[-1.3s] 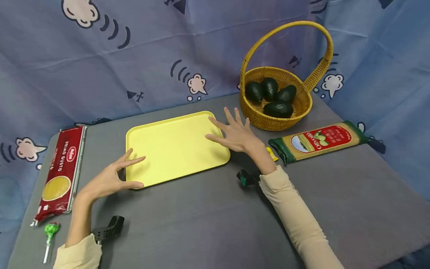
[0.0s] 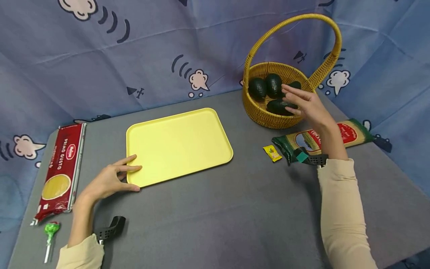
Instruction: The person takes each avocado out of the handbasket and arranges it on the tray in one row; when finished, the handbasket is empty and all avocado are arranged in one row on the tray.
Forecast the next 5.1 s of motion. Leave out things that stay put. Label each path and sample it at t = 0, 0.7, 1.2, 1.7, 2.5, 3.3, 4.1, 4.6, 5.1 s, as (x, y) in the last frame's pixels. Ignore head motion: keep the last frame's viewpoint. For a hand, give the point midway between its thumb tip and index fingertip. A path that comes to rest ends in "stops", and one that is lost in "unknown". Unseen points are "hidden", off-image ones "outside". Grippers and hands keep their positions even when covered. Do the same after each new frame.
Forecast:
dark green avocado: (280, 108) (280, 108) (280, 108) (281, 106) (276, 105) (284, 102) (285, 98) (283, 97) (263, 103)
right hand: (290, 90) (296, 90) (294, 99) (288, 104) (282, 103) (293, 96) (294, 92) (294, 93) (276, 100)

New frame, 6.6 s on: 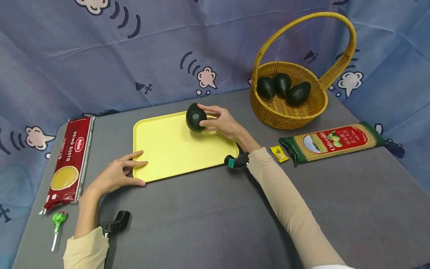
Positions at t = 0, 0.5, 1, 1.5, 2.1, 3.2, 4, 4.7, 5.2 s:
dark green avocado: (196, 117) (181, 121) (159, 123) (144, 123) (139, 124) stops
right hand: (207, 115) (190, 117) (167, 119) (152, 120) (147, 120) (153, 119) (187, 116) (235, 121) (285, 97)

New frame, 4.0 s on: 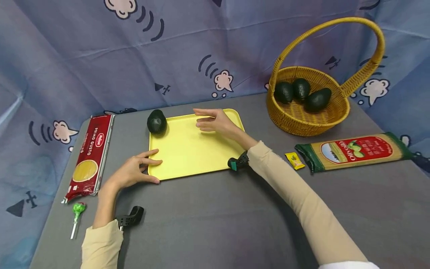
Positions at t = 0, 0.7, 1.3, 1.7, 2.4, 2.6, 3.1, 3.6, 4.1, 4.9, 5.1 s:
right hand: (203, 118) (251, 125) (304, 103) (329, 91) (328, 96) stops

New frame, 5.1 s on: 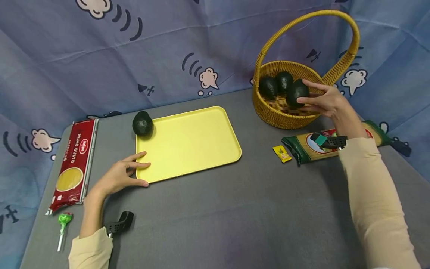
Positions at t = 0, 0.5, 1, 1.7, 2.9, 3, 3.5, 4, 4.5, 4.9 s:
dark green avocado: (297, 93) (292, 94) (276, 97) (227, 112) (197, 118) (196, 118) (182, 117) (171, 119) (165, 117) (160, 117)
right hand: (306, 90) (301, 89) (287, 94) (238, 109) (206, 117) (205, 117) (191, 115) (179, 117) (173, 116) (169, 115)

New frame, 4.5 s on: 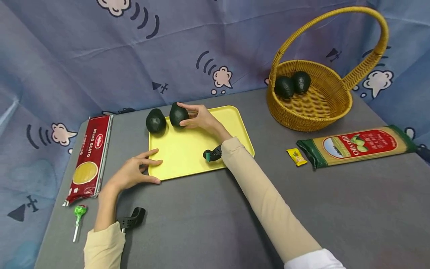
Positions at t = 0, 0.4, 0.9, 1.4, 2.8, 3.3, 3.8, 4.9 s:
right hand: (186, 114) (182, 114) (184, 114) (184, 114) (250, 112) (299, 90) (289, 87) (295, 72)

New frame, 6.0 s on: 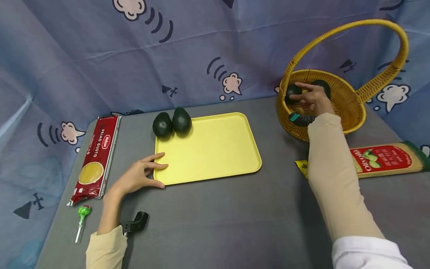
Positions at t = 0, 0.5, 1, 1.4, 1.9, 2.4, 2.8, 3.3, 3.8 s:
dark green avocado: (293, 94) (294, 102) (295, 105) (295, 105) (299, 106) (305, 104) (308, 104) (310, 101) (298, 108)
right hand: (299, 90) (298, 99) (300, 102) (303, 102) (307, 102) (313, 100) (318, 100) (320, 99) (310, 105)

